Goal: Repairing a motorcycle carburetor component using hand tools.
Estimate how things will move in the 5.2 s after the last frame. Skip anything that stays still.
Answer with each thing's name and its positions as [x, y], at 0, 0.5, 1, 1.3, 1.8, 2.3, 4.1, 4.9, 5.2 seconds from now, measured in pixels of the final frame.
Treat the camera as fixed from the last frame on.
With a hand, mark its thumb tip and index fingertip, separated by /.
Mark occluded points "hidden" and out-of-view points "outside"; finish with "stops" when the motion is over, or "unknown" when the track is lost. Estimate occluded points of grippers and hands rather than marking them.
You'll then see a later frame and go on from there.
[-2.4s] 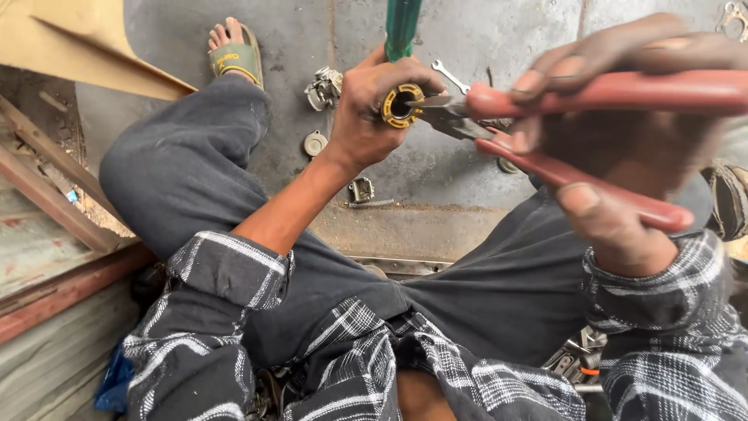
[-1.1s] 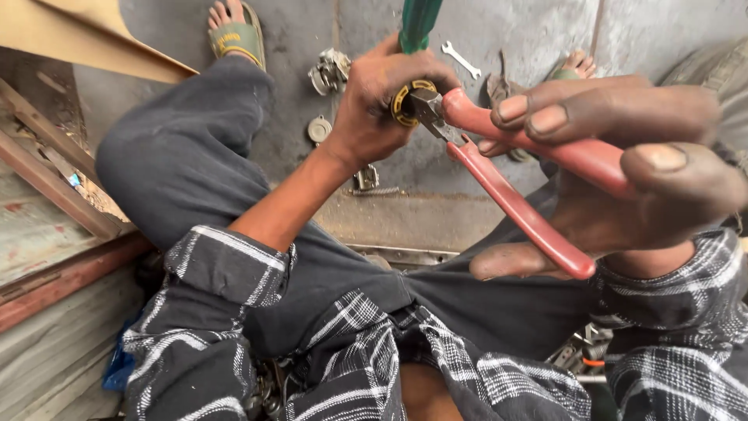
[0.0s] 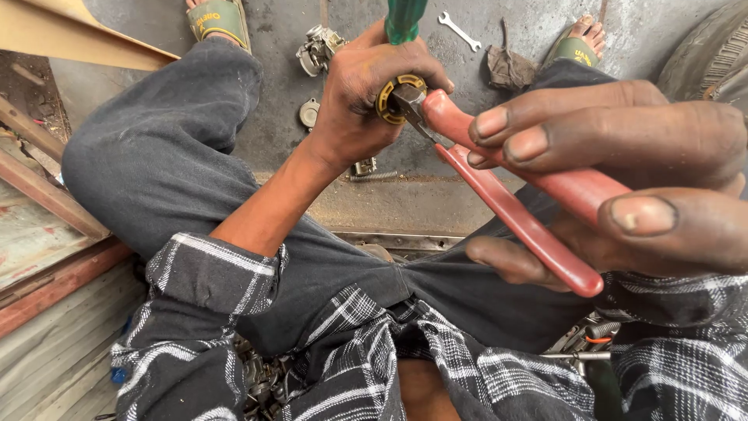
red-handled pliers: [479, 152] [498, 157] [524, 163] [517, 115] [529, 145] [533, 120] [468, 160] [567, 164] [566, 166]
cylindrical carburetor part with yellow ring: [401, 99] [405, 110] [406, 111] [405, 113] [408, 111] [401, 104] [410, 134] [395, 123] [401, 123]
green-handled screwdriver: [404, 22] [420, 34] [426, 40] [424, 41] [423, 42] [412, 34] [436, 54] [413, 46] [414, 47]
left hand: [433, 89]/[438, 82] [442, 106]/[442, 100] [447, 115]/[441, 105] [441, 109]/[448, 89] [447, 113]/[444, 101] [435, 100]/[445, 88] [438, 139]/[439, 126] [446, 141]/[442, 115] [447, 133]/[449, 104]
right hand: [499, 255]/[605, 210] [550, 201]/[500, 138] [536, 187]/[498, 136] [548, 180]/[544, 131] [569, 221]/[618, 143] [535, 190]/[570, 87] [633, 247]/[613, 195] [735, 176]/[702, 162] [683, 186]/[644, 178]

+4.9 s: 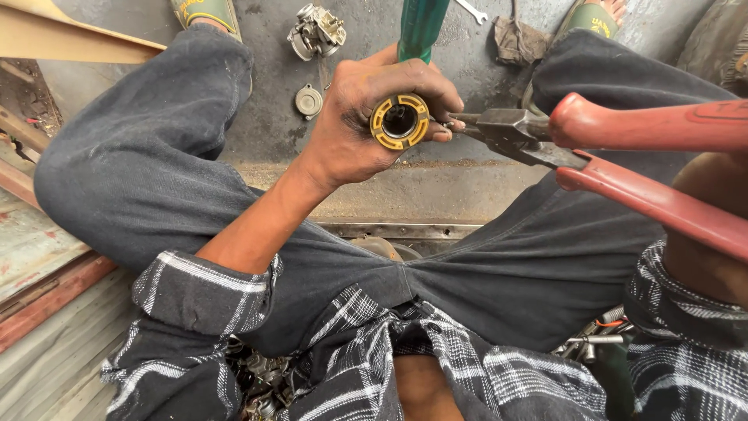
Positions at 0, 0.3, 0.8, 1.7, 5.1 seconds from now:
red-handled pliers: [584, 146] [584, 148] [527, 165] hidden hidden
cylindrical carburetor part with yellow ring: [400, 120] [407, 119] [421, 125] [418, 118] [409, 124]
green-handled screwdriver: [420, 32] [421, 33] [430, 33] [427, 32] [439, 43]
left hand: [457, 139]/[453, 111] [458, 130]/[461, 98] [440, 127]/[468, 93] [461, 119]/[465, 91] [437, 137]/[455, 99]
right hand: outside/[735, 144] [712, 171]/[669, 163] [600, 298]/[627, 203] unknown

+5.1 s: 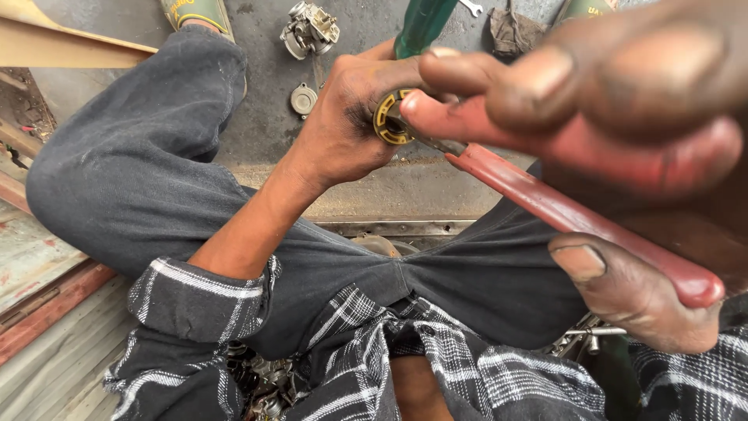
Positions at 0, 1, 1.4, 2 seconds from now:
green-handled screwdriver: [422, 29] [433, 37] [443, 39] [414, 27]
left hand: [427, 127]/[442, 87] [435, 142]/[436, 114] [441, 152]/[437, 120] [439, 106]/[436, 85]

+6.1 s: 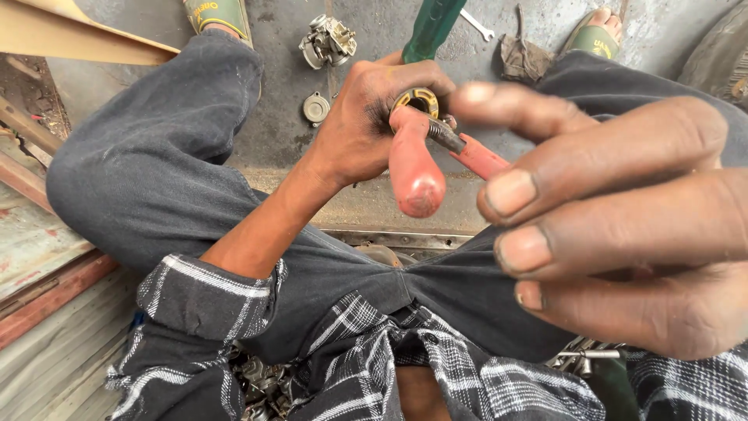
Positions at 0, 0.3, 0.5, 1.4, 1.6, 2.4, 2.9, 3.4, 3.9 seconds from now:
red-handled pliers: hidden [416, 166] [398, 188] [423, 232] [583, 148] [490, 188] [424, 188] [575, 190] [547, 232]
cylindrical carburetor part with yellow ring: [415, 108] [420, 110] [419, 113] [413, 124] [421, 131] [408, 110] [414, 114] stops
green-handled screwdriver: [430, 32] [445, 33] [447, 34] [492, 60] [475, 42] [432, 30] [442, 33] stops
left hand: [450, 139]/[444, 110] [456, 135]/[452, 112] [459, 142]/[452, 115] [438, 159]/[450, 119] [446, 163]/[447, 122] [452, 120]/[453, 91] [443, 143]/[438, 106] [448, 127]/[459, 102] [456, 127]/[452, 110]

